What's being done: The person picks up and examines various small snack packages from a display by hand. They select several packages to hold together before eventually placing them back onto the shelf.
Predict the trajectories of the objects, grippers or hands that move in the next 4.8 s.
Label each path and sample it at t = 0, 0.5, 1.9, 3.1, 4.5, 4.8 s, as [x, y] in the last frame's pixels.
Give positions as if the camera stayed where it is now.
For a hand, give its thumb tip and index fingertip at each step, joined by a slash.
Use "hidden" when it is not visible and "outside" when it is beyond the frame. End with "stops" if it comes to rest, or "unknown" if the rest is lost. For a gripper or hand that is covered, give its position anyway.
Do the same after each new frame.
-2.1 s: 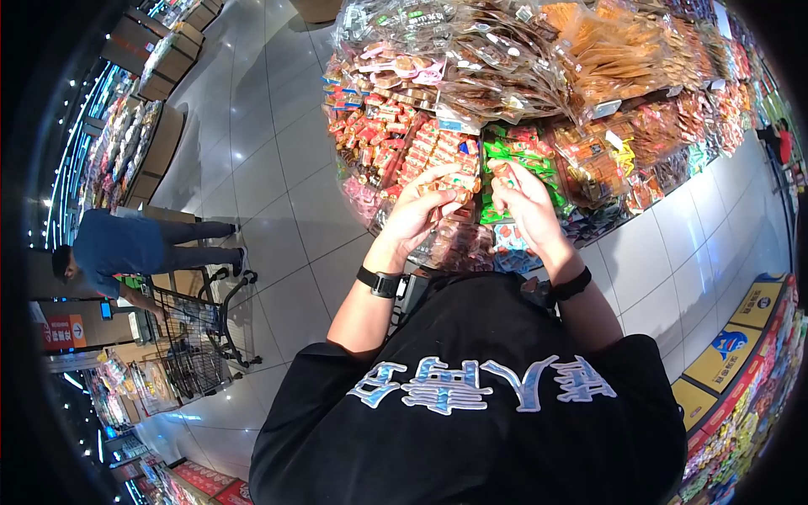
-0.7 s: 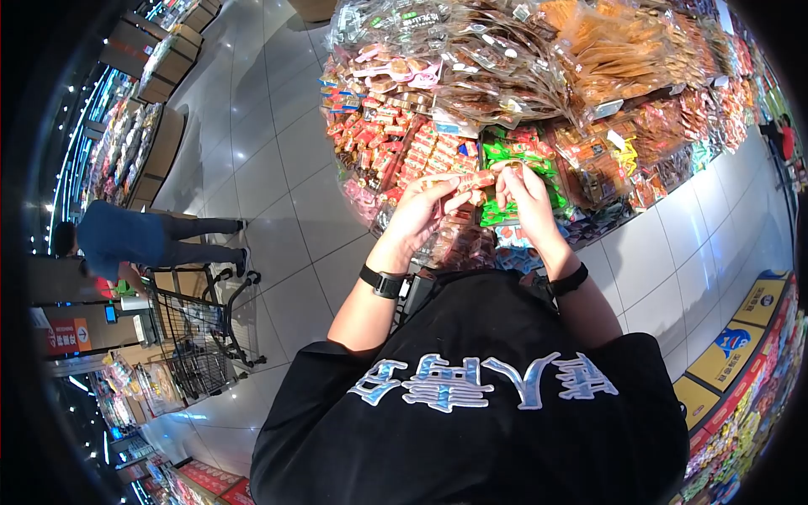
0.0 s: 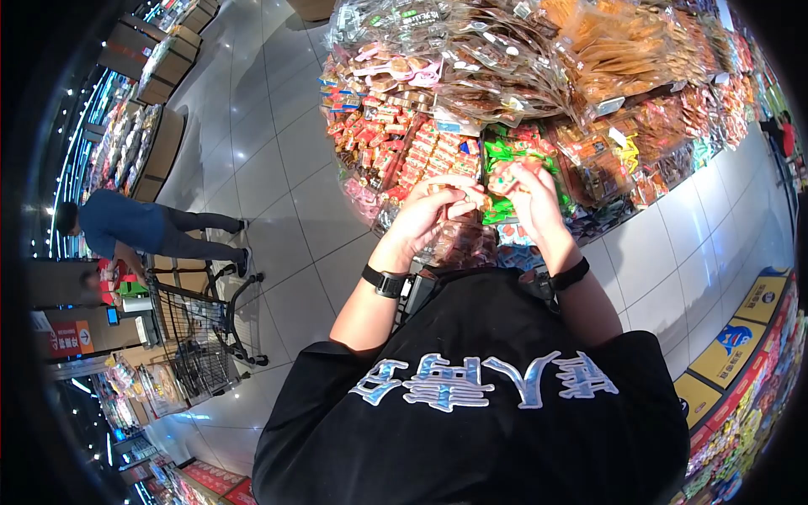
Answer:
small red snack package: [468, 194] [469, 190] [435, 209] [374, 191] [484, 274] [492, 284]
small red snack package: [504, 183] [504, 187] [525, 199] [506, 194] hidden hidden
left hand: [460, 190]/[473, 182] [461, 189]/[465, 171] [444, 202]/[447, 204] [374, 181]/[391, 178] [476, 252]/[507, 249] [484, 267]/[505, 271]
right hand: [516, 164]/[507, 165] [498, 181]/[496, 178] [526, 182]/[530, 180] [515, 192]/[513, 188] [479, 300]/[497, 260] [488, 304]/[504, 271]

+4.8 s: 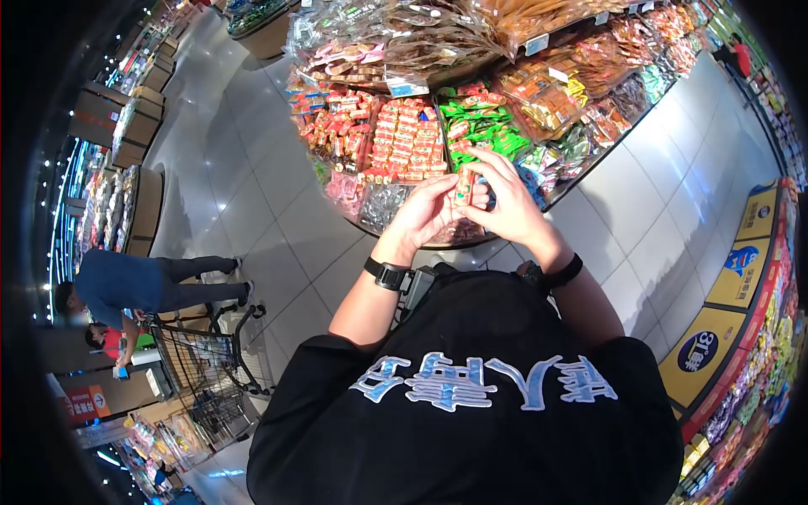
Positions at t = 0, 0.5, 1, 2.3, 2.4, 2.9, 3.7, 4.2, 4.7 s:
small red snack package: [465, 187] [511, 161] [503, 138] hidden hidden hidden hidden hidden hidden
bunch of small red snack packages: hidden hidden hidden [372, 163] [372, 163] [374, 164] [383, 160] [392, 147] [405, 154]
left hand: [453, 175]/[474, 177] [405, 207]/[424, 207] [369, 235]/[386, 234] [306, 192]/[319, 193] [306, 189]/[319, 192] [299, 190]/[312, 193] [315, 204]/[328, 205] [373, 155]/[397, 159] [393, 135]/[419, 137]
right hand: [466, 206]/[470, 168] [500, 162]/[513, 154] [497, 141]/[505, 126] [361, 181]/[362, 166] [364, 180]/[365, 167] [365, 182]/[365, 169] [375, 156]/[382, 148] [394, 136]/[393, 128] [409, 154]/[408, 138]

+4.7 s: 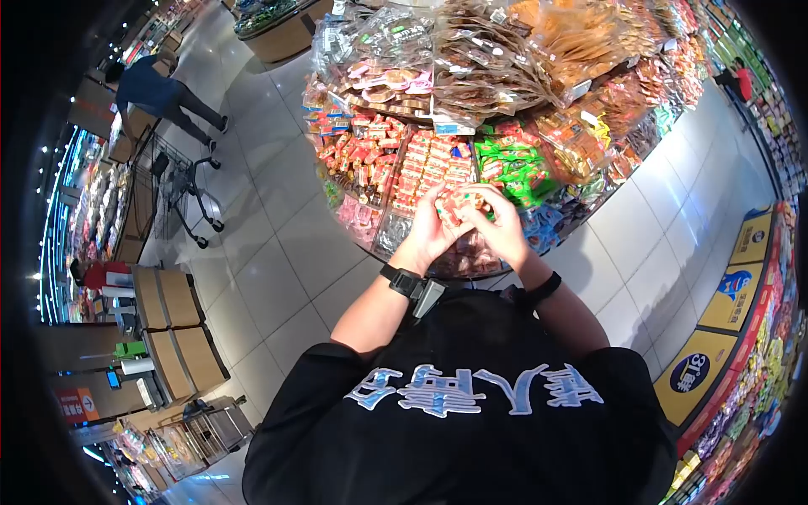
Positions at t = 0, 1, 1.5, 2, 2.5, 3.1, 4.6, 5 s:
bunch of small red snack packages: [457, 207] [438, 201] [438, 205] [443, 208] [450, 205] [483, 194] [467, 196] [467, 270]
left hand: [442, 183]/[469, 188] [424, 177]/[455, 177] [430, 182]/[462, 184] [435, 187]/[459, 188] [426, 187]/[455, 187] [419, 189]/[445, 188] [432, 192]/[449, 196] [411, 186]/[429, 191]
right hand: [465, 211]/[465, 193] [477, 193]/[496, 183] [484, 197]/[497, 189] [474, 202]/[475, 170] [471, 201]/[473, 173] [483, 198]/[480, 172] [455, 205]/[458, 172] [480, 290]/[444, 257]

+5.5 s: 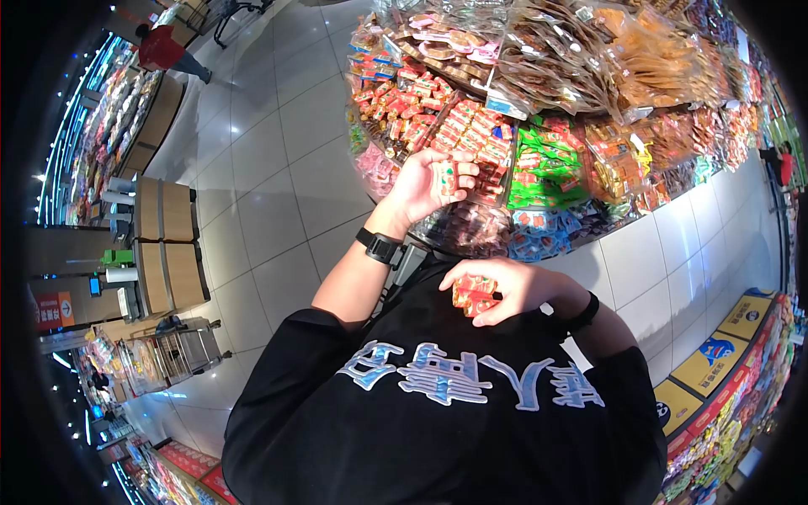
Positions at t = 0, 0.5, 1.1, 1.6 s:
bunch of small red snack packages: [475, 294] [507, 184] [462, 193] [378, 187]
left hand: [444, 154]/[468, 156] [444, 151]/[475, 148] [455, 176]/[475, 176] [377, 168]/[394, 176]
right hand: [479, 323]/[449, 290] [487, 196]/[503, 158] [453, 203]/[456, 164] [371, 197]/[374, 158]

